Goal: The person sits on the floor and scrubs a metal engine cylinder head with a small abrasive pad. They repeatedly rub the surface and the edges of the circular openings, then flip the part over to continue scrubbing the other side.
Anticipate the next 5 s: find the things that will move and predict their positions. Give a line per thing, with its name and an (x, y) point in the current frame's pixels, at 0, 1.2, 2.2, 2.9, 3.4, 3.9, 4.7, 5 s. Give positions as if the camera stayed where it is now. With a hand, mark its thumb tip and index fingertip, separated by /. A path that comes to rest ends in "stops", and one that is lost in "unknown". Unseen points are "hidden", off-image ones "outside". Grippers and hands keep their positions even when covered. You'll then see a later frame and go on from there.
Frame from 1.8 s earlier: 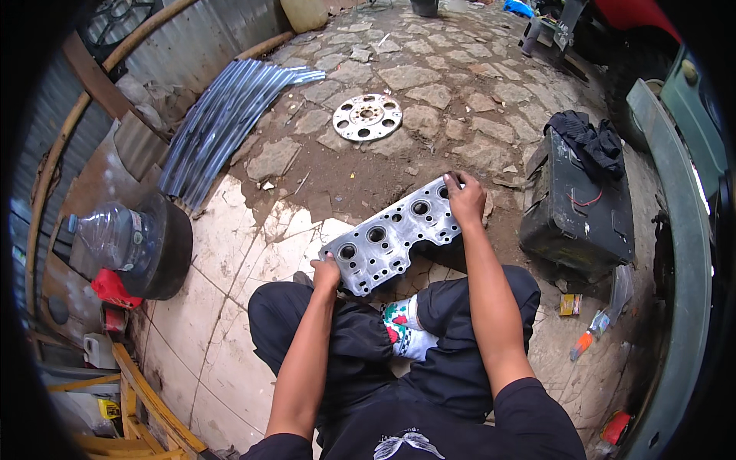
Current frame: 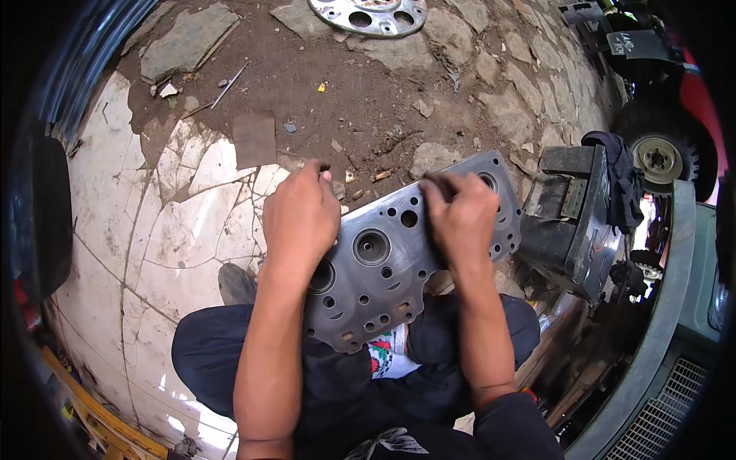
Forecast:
small folded brown abrasive pad: hidden hidden (387, 211) (370, 209) (398, 204) (402, 204) (399, 203) (401, 196)
left hand: (324, 173)/(320, 171) (321, 157)/(316, 153) (332, 195)/(327, 191) (321, 198)/(320, 188) (317, 198)/(312, 181) (325, 187)/(319, 176) (326, 190)/(322, 183) (326, 183)/(322, 177)
right hand: (426, 183)/(433, 172) (401, 195)/(404, 186) (376, 214)/(385, 202) (370, 215)/(380, 203) (391, 208)/(399, 197) (397, 207)/(404, 194) (390, 208)/(397, 198) (387, 201)/(395, 196)

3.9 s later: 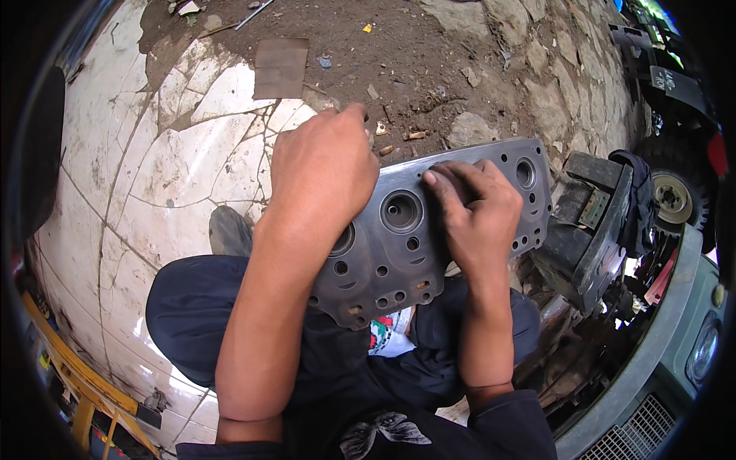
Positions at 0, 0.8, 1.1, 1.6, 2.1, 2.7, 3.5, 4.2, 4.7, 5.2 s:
metal engine cylinder head: (423, 228) (423, 228) (425, 227) (423, 225) (421, 225) (426, 225) (444, 218) stops
small folded brown abrasive pad: (440, 174) (438, 172) (442, 165) (427, 167) (413, 169) (436, 178) (439, 151) (439, 149) (438, 129) (442, 154)
left hand: (357, 136)/(350, 123) (357, 140)/(351, 133) (359, 133)/(353, 126) (357, 132)/(351, 122) (360, 137)/(355, 118) (365, 130)/(361, 116) (451, 135)/(431, 125) (428, 150)/(458, 130) (429, 103)/(419, 83) (452, 161)/(444, 127)
right hand: (435, 176)/(444, 163) (427, 176)/(436, 166) (425, 167)/(434, 163) (423, 167)/(429, 160) (408, 173)/(417, 162) (427, 182)/(441, 170) (437, 180)/(471, 134) (430, 161)/(428, 141) (453, 167)/(456, 137) (454, 147)/(451, 122)

